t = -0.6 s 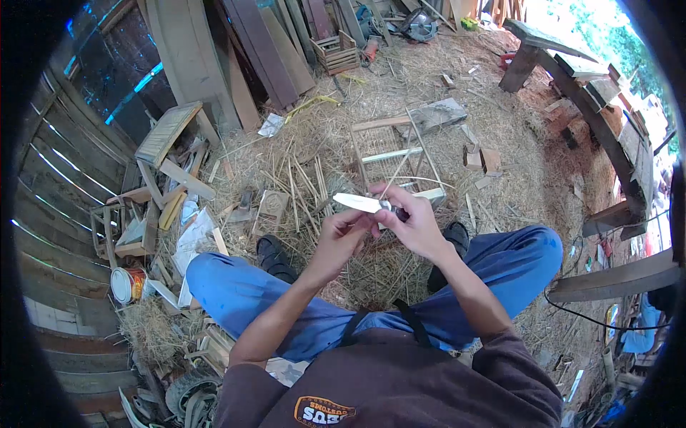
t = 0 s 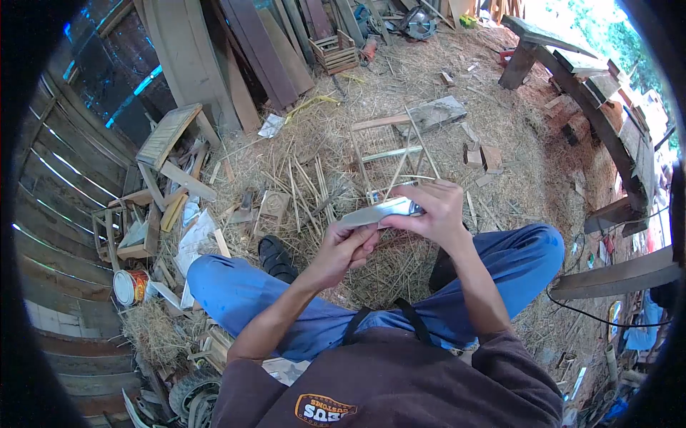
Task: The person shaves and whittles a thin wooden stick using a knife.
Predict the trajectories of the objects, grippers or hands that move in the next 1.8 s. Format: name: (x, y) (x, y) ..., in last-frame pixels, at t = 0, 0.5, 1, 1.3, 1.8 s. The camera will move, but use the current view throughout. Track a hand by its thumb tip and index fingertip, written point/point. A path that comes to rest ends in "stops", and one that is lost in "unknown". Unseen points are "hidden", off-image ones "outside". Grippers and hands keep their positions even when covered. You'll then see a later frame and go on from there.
knife with dark handle: (378, 212) (435, 148) (360, 217) (366, 215) (402, 168)
thin wooden stick: (385, 196) (354, 210) (372, 198) stops
left hand: (370, 228)/(381, 215) (349, 221)/(355, 200) (361, 222)/(366, 198) (362, 224)/(370, 205) (361, 223)/(374, 206)
right hand: (389, 217)/(401, 189) (439, 161)/(449, 151) (367, 228)/(377, 201) (373, 226)/(385, 200) (411, 179)/(421, 168)

